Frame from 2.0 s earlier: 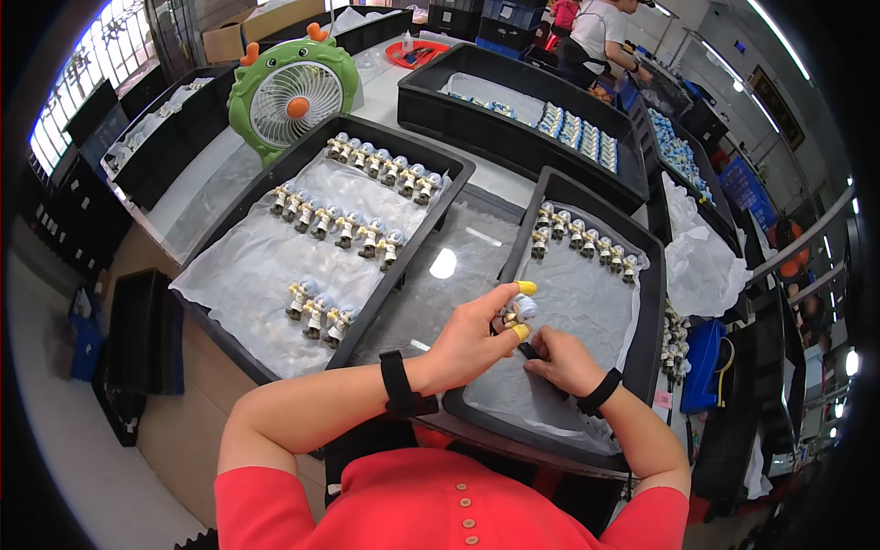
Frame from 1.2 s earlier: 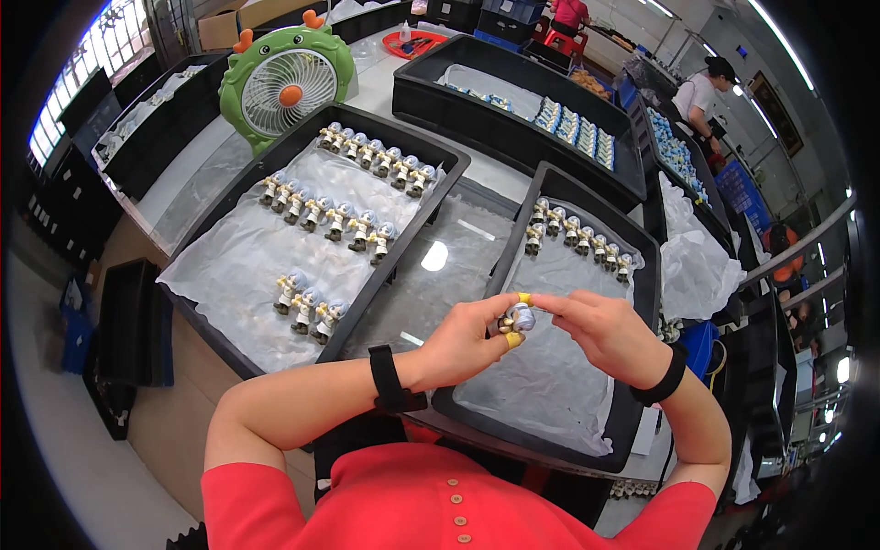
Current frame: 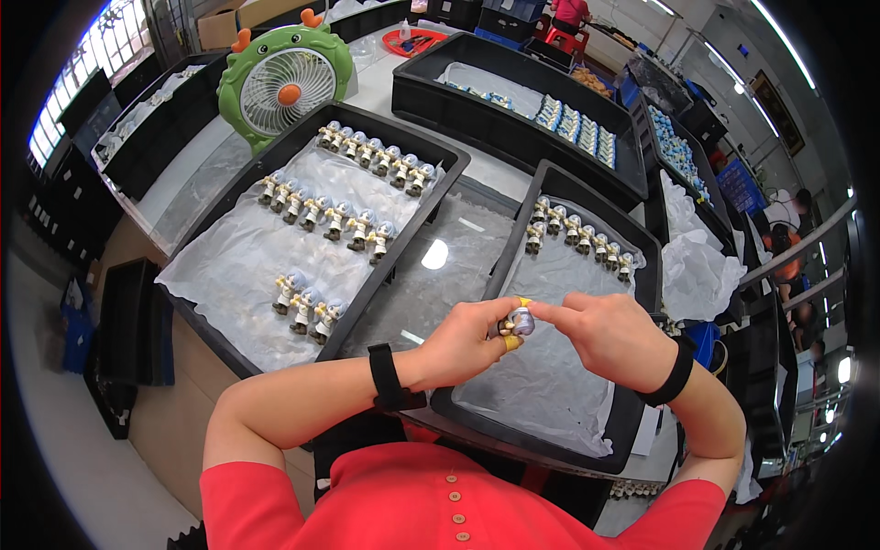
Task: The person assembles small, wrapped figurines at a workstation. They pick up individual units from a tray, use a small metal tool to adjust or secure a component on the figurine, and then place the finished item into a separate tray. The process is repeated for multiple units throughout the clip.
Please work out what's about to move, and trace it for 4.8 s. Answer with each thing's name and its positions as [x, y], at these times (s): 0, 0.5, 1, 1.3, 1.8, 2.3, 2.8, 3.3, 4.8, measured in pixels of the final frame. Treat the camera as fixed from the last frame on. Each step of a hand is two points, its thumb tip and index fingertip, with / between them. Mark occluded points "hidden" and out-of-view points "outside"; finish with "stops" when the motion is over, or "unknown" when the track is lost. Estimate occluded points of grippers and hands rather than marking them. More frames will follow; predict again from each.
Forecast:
small blue-haired figurine: [516, 323] [514, 322] [514, 323] [516, 329] [517, 334] [518, 337] stops
left hand: [518, 341]/[528, 310] [517, 340]/[526, 312] [522, 343]/[529, 309] [523, 347]/[534, 321] [520, 356]/[533, 331] [524, 358]/[536, 332] [522, 361]/[535, 332] stops
right hand: [577, 331]/[539, 305] [574, 329]/[538, 306] [570, 328]/[538, 306] [573, 335]/[541, 314] [576, 341]/[541, 321] [576, 346]/[543, 325] [572, 349]/[542, 328] [572, 349]/[542, 329] [569, 356]/[542, 331]

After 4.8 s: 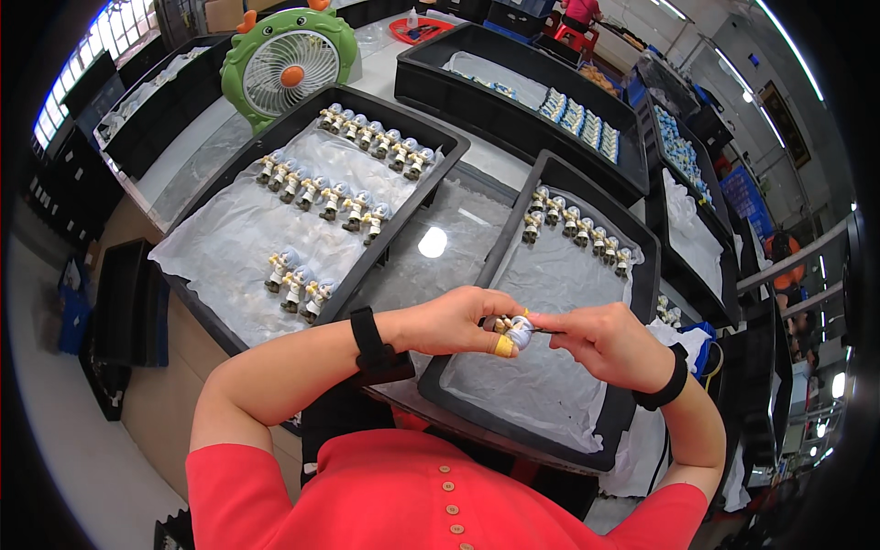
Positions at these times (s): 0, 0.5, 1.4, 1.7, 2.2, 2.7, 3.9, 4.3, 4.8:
small blue-haired figurine: [512, 330] [501, 330] [487, 321] [482, 315] [478, 318] [466, 325] [490, 323] [503, 309] [506, 308]
slim black and silver utility knife: [553, 331] [575, 300] [551, 337] stops
crumpled white tissue paper sheet: [660, 392] [660, 392] [620, 463] [647, 447] [745, 277] [702, 297] [714, 299] stops
left hand: [516, 356]/[528, 327] [505, 352]/[518, 328] [490, 342]/[502, 321] [488, 335]/[497, 312] [480, 340]/[492, 318] [474, 346]/[482, 322] [489, 350]/[501, 327] [510, 327]/[518, 307] [514, 327]/[521, 307]
right hand: [562, 347]/[535, 319] [567, 316]/[551, 287] [606, 463]/[629, 442] [648, 442]/[653, 428] [730, 283]/[743, 274] [691, 298]/[697, 308] [685, 248]/[691, 236] [555, 185]/[555, 176] [620, 248]/[617, 250]

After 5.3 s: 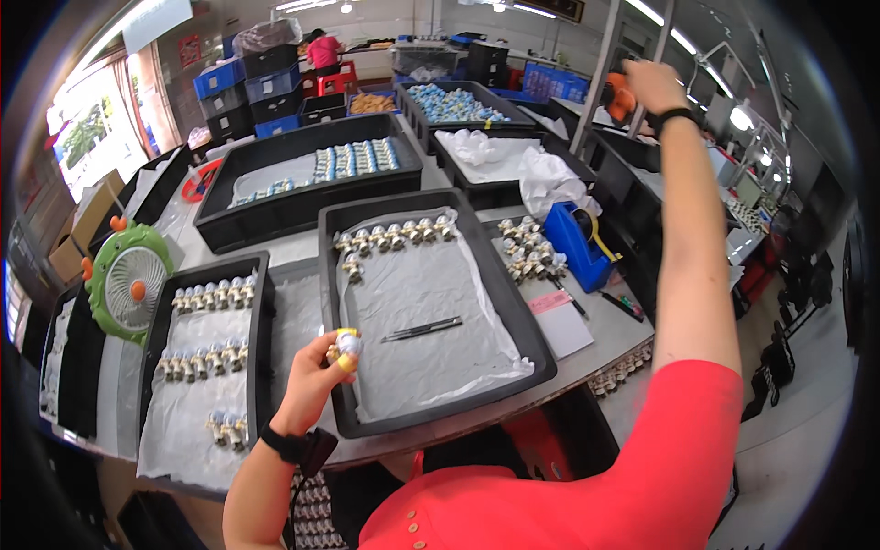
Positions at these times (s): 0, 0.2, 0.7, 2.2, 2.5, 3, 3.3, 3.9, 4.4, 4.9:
small blue-haired figurine: [344, 348] [354, 350] [346, 343] [366, 353] stops
slim black and silver utility knife: [424, 329] [424, 329] [424, 329] [413, 329] [422, 330] [392, 287] [402, 312] [391, 332] hidden hidden
left hand: [356, 354]/[361, 337] [365, 356]/[369, 341] [356, 347]/[360, 334] [378, 364]/[381, 343] [375, 361]/[374, 331] stops
right hand: [644, 84]/[640, 79] [780, 188]/[780, 181] [726, 129]/[727, 134] [407, 335]/[401, 313] [429, 335]/[427, 322] [394, 297]/[382, 296] [398, 323]/[379, 310] [403, 338]/[369, 321] [412, 334]/[373, 325] [414, 336]/[374, 326]

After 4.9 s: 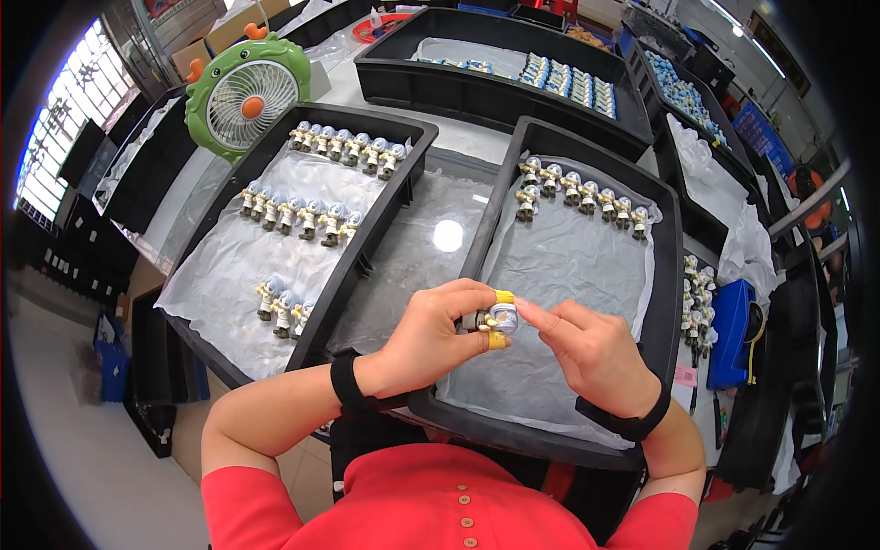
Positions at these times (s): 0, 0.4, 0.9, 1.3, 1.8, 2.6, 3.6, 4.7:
small blue-haired figurine: [494, 319] [493, 320] [494, 319] [495, 319] [494, 311] [487, 291] [473, 292] [480, 292]
slim black and silver utility knife: hidden hidden hidden [538, 324] [562, 294] [540, 297] [562, 337] [562, 337]
left hand: [502, 341]/[508, 301] [501, 340]/[507, 301] [502, 339]/[508, 299] [502, 342]/[509, 301] [503, 333]/[506, 292] [497, 315]/[495, 257] [479, 312]/[484, 259] [490, 316]/[498, 265]
right hand: [557, 338]/[524, 304] [553, 339]/[524, 305] [548, 338]/[524, 304] [542, 339]/[527, 304] [535, 297]/[544, 298] [535, 307]/[538, 294] [677, 383]/[672, 377] [642, 340]/[640, 333]

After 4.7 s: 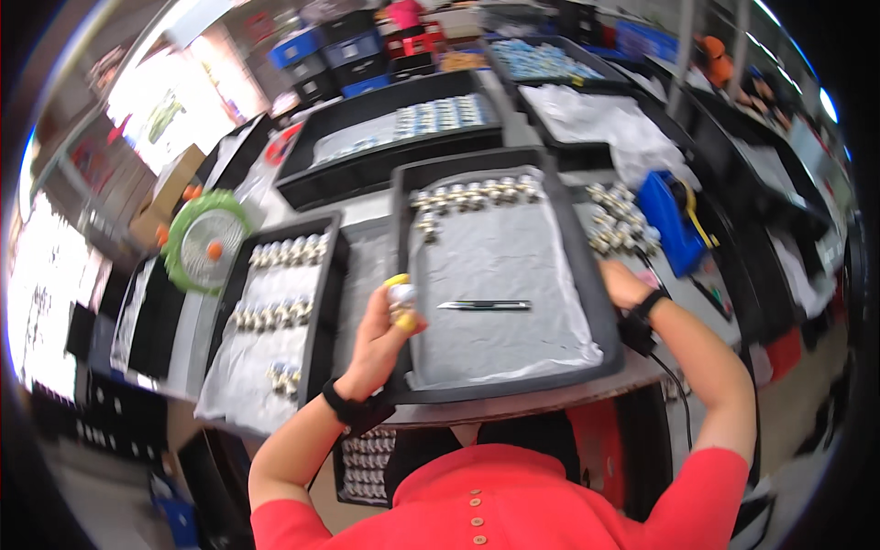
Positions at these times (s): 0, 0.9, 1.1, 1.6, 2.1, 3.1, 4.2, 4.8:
small blue-haired figurine: [401, 302] [423, 297] [426, 302] stops
small red strip: hidden [428, 281] [441, 279] [438, 289] [435, 292] [432, 302] [464, 232] [438, 281]
left hand: [414, 314]/[408, 279] [432, 311]/[426, 281] [437, 313]/[430, 282] [442, 318]/[434, 288] [441, 318]/[431, 292] [441, 319]/[431, 294] [442, 318]/[441, 294] [443, 318]/[441, 294]
right hand: [589, 277]/[587, 274] [439, 285]/[430, 275] [440, 292]/[431, 279] [442, 291]/[442, 284] [441, 297]/[438, 291] [440, 298]/[437, 294] [467, 232]/[464, 235] [447, 281]/[445, 273]

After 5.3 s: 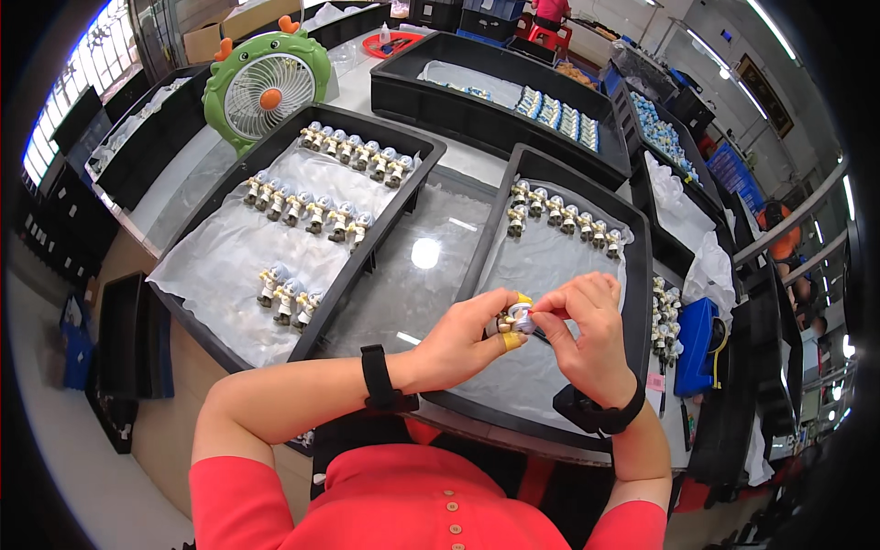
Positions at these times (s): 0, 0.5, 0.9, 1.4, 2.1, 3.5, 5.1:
small red strip: [531, 315] [529, 315] [528, 317] [531, 316] [542, 312] [540, 306] [629, 267]
left hand: [524, 336]/[522, 311] [525, 339]/[522, 309] [525, 341]/[521, 309] [520, 342]/[520, 314] [522, 340]/[523, 313] [523, 340]/[524, 312] [508, 336]/[525, 272]
right hand: [540, 313]/[546, 312] [539, 315]/[545, 314] [537, 319]/[543, 318] [537, 321]/[544, 320] [548, 315]/[551, 314] [550, 314]/[554, 309] [633, 286]/[632, 262]

